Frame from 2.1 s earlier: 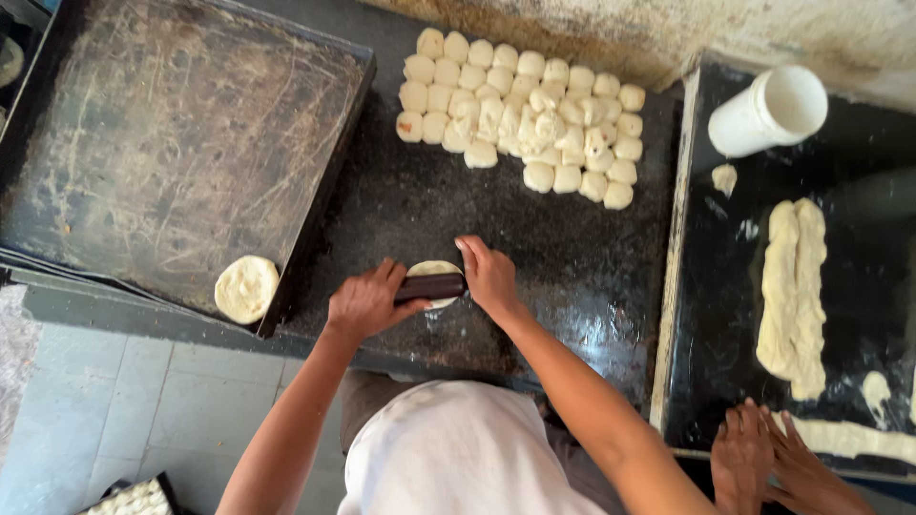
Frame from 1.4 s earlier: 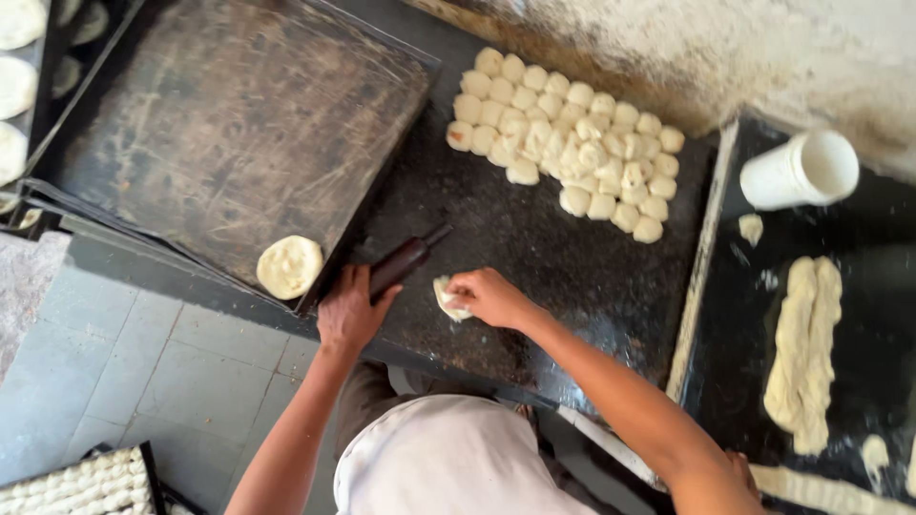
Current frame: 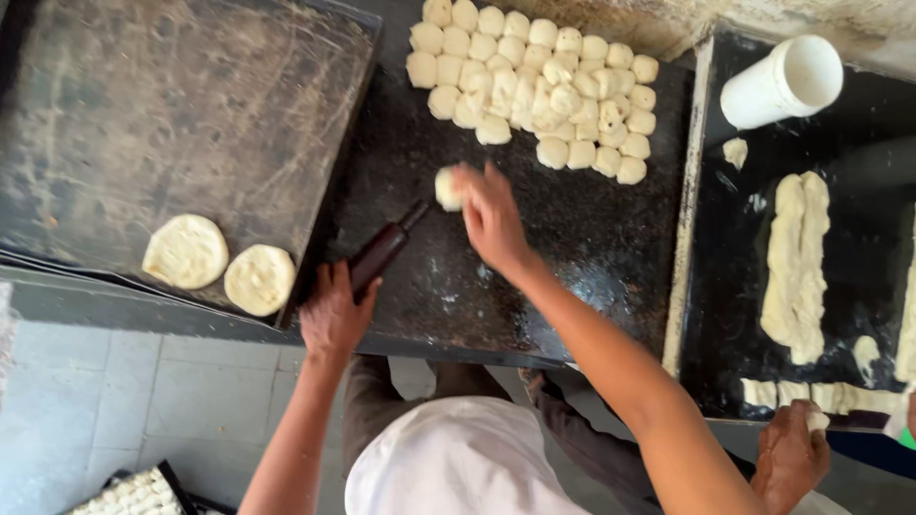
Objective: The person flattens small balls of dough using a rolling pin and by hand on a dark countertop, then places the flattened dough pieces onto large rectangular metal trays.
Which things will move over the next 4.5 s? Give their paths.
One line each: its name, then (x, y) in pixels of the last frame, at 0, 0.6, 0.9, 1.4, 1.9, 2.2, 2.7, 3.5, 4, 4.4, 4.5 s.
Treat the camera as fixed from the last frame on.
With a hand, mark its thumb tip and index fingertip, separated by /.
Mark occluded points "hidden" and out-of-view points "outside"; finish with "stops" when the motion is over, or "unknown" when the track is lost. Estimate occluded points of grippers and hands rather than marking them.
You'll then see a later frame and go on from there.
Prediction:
dark wooden rolling pin: (375, 256) (381, 258) (381, 258) (388, 249) (392, 247) (423, 234) (453, 258) (358, 264) (381, 245) (395, 251) (392, 250)
piece of pale dough: (451, 187) (473, 241) (473, 245) (467, 248) (458, 259) (453, 268) (457, 256) (119, 236) (118, 221) stops
piece of pale dough: (492, 130) (492, 130) (492, 130) (492, 130) (492, 130) (492, 130) (492, 130) (492, 130) (492, 130) (504, 129) (495, 152)
left hand: (379, 280)/(344, 265) (451, 255)/(484, 201) (441, 247)/(445, 199) (382, 278)/(356, 250) (393, 285)/(368, 250) (428, 260)/(398, 240) (455, 266)/(421, 234) (367, 281)/(339, 266) (369, 275)/(348, 259) (395, 272)/(359, 259) (397, 270)/(359, 261)
right hand: (468, 193)/(457, 171) (475, 258)/(473, 253) (554, 371)/(563, 365) (476, 256)/(466, 231) (446, 325)/(453, 258) (462, 261)/(461, 247) (483, 217)/(479, 205) (158, 227)/(147, 229) (160, 241)/(137, 227) (516, 141)/(508, 124) (518, 167)/(510, 152)

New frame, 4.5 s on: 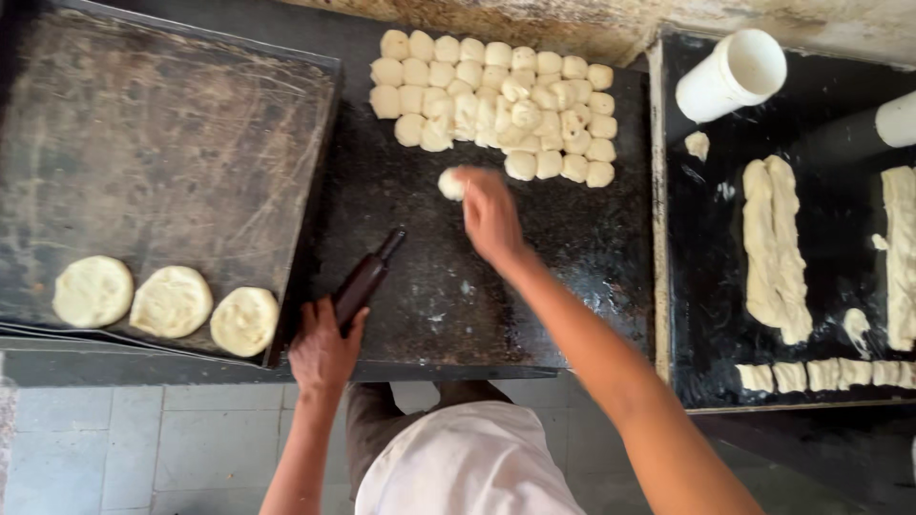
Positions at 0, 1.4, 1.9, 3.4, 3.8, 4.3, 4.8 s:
dark wooden rolling pin: (358, 289) (415, 258) (345, 280) (354, 278) (360, 277) (365, 278) (433, 290)
piece of pale dough: (454, 183) (428, 282) (423, 277) (7, 275) stops
piece of pale dough: (521, 164) (521, 164) (521, 164) (512, 161) (451, 253) (427, 277) (433, 276)
left hand: (365, 308)/(327, 303) (407, 264)/(374, 260) (361, 303)/(323, 308) (353, 307)/(320, 299) (368, 301)/(329, 295) (372, 302)/(334, 292) (428, 303)/(395, 282)
right hand: (471, 197)/(462, 183) (425, 204)/(424, 201) (419, 268)/(428, 249) (506, 175)/(510, 153) (465, 278)/(468, 245) (440, 307)/(428, 260) (454, 238)/(448, 229)

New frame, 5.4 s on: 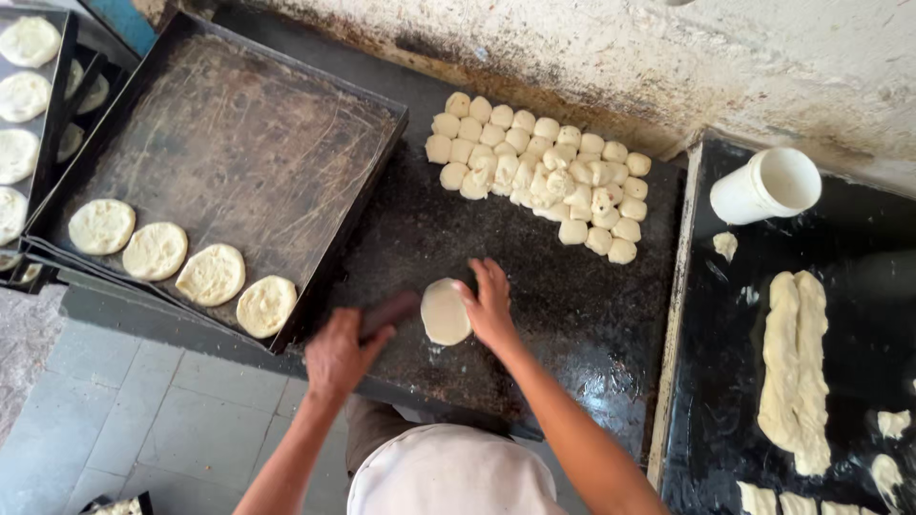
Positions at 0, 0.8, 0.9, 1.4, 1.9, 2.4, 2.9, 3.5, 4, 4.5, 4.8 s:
dark wooden rolling pin: (385, 313) (354, 315) (353, 316) (371, 315) (372, 313) (377, 314) (439, 324) (370, 294) (361, 298) (369, 296) (376, 295)
piece of pale dough: (445, 312) (294, 244) stops
piece of pale dough: (454, 176) (454, 176) (454, 176) (444, 179) (447, 275) (454, 322) (442, 332) (439, 323) (228, 199) (245, 210) (245, 210)
left hand: (389, 332)/(357, 323) (351, 332)/(327, 314) (354, 333)/(330, 306) (368, 333)/(337, 319) (376, 332)/(342, 322) (381, 334)/(347, 318) (432, 336)/(411, 301) (369, 315)/(341, 296) (360, 318)/(340, 291) stops
right hand: (457, 300)/(463, 277) (288, 208)/(304, 233) (269, 264)/(256, 260) (450, 188)/(444, 172) (462, 291)/(448, 271) (420, 387)/(446, 313) (475, 276)/(473, 267) (438, 315)/(438, 306) (207, 220)/(217, 216) (302, 204)/(304, 197) (460, 184)/(462, 160)

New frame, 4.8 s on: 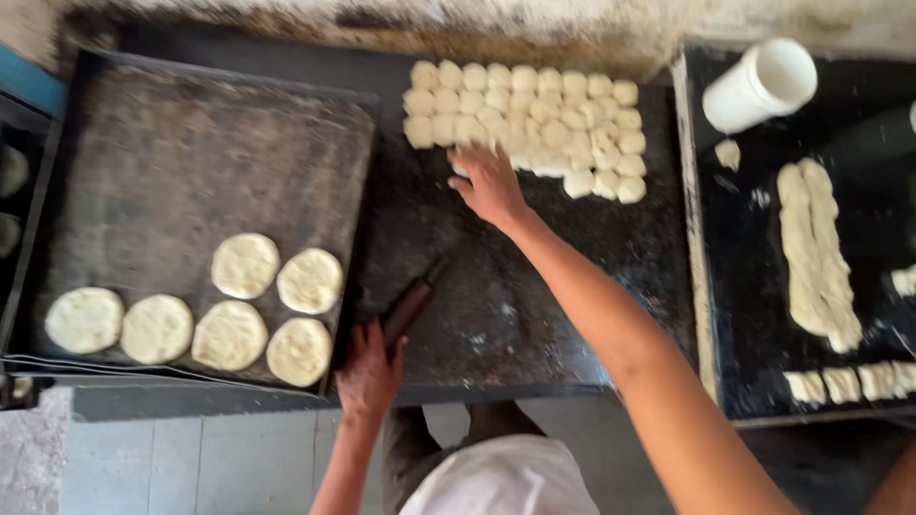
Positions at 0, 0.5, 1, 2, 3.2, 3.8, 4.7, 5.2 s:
dark wooden rolling pin: (405, 309) (399, 309) (401, 309) (432, 287) (394, 309) (396, 325) (415, 306) (416, 309)
piece of pale dough: (462, 162) (476, 244) (463, 248) (477, 304) (478, 323) (187, 247) stops
piece of pale dough: (461, 163) (461, 163) (461, 163) (461, 163) (461, 163) (461, 163) (467, 152) (476, 246)
left hand: (402, 339)/(374, 319) (408, 333)/(372, 323) (409, 334)/(371, 324) (442, 312)/(408, 302) (398, 335)/(365, 317) (401, 337)/(378, 311) (414, 337)/(386, 315) (423, 334)/(390, 319)
right hand: (454, 174)/(449, 148) (508, 253)/(487, 242) (490, 253)/(467, 237) (479, 354)/(471, 319) (441, 330)/(444, 329) (151, 203)/(152, 206) (488, 172)/(481, 162) (502, 266)/(485, 243)

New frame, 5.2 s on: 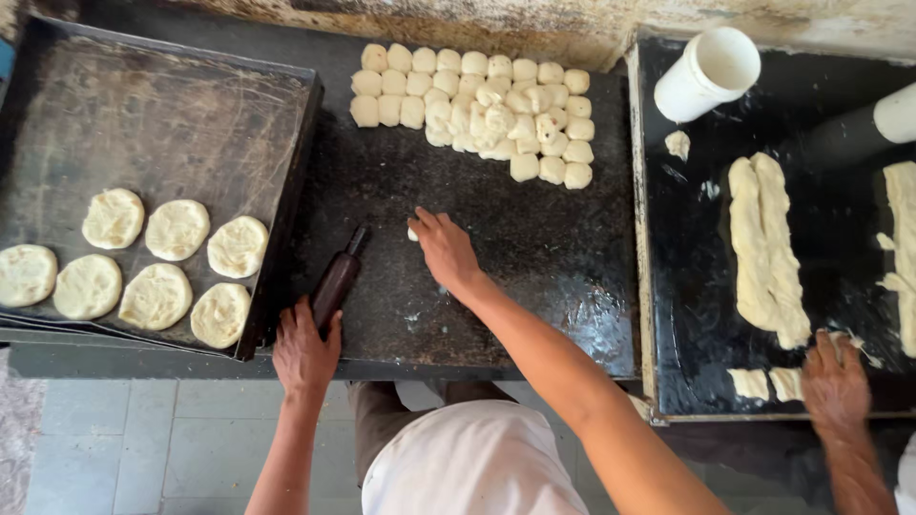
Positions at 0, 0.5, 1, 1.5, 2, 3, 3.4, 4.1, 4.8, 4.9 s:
dark wooden rolling pin: (334, 288) (335, 286) (411, 278) (344, 286) (325, 281) (332, 281) (346, 276) stops
piece of pale dough: (415, 230) (421, 274) (422, 286) (414, 278) (226, 291) (50, 200) stops
piece of pale dough: hidden hidden hidden hidden hidden hidden (451, 100) (437, 188) (443, 254) (428, 233)
left hand: (339, 312)/(306, 296) (348, 315)/(311, 299) (406, 286)/(381, 254) (346, 312)/(314, 304) (324, 307)/(295, 293) (328, 312)/(308, 296) (345, 300)/(314, 287) stops
right hand: (428, 248)/(412, 225) (398, 353)/(403, 276) (437, 221)/(436, 217) (413, 263)/(422, 240) (163, 271)/(186, 272) (309, 198)/(300, 186) (463, 120)/(445, 74) (450, 195)/(441, 190) (447, 270)/(444, 231) (446, 245)/(429, 231)

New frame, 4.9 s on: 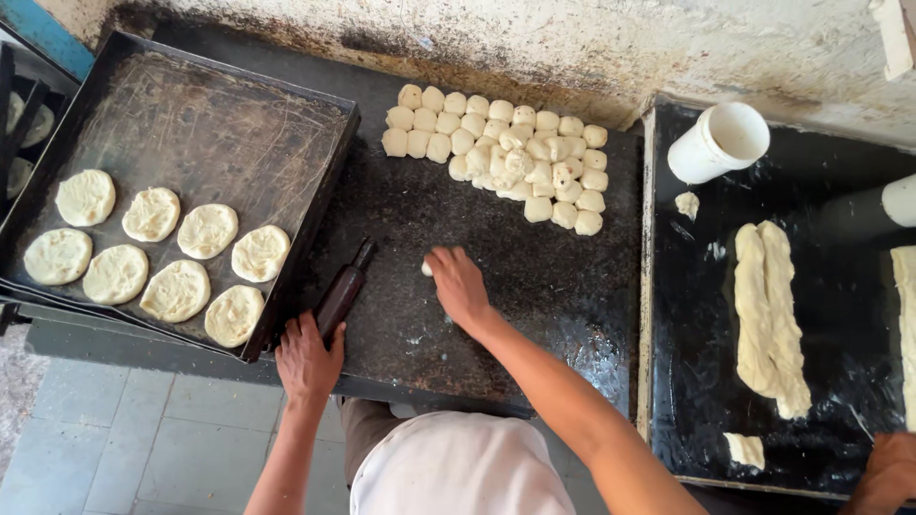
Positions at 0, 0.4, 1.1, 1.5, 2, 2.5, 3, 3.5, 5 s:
dark wooden rolling pin: (338, 299) (351, 302) (427, 280) (352, 283) (344, 287) (342, 287) (348, 289) (350, 288) (421, 303)
piece of pale dough: (429, 266) (422, 294) (439, 308) (426, 285) (265, 182) (289, 185) stops
piece of pale dough: hidden hidden hidden hidden hidden hidden (464, 136) (421, 261) (431, 286)
left hand: (343, 326)/(309, 312) (355, 327)/(321, 313) (417, 280)/(393, 252) (355, 305)/(327, 291) (337, 314)/(313, 298) (340, 308)/(320, 286) (343, 313)/(318, 296) (349, 312)/(315, 295) (413, 318)/(395, 280)
right hand: (443, 281)/(429, 265) (408, 353)/(428, 280) (453, 242)/(454, 240) (418, 272)/(431, 249) (265, 196)/(266, 199) (311, 202)/(310, 180) (478, 156)/(467, 136) (438, 262)/(421, 245) (458, 264)/(456, 257)

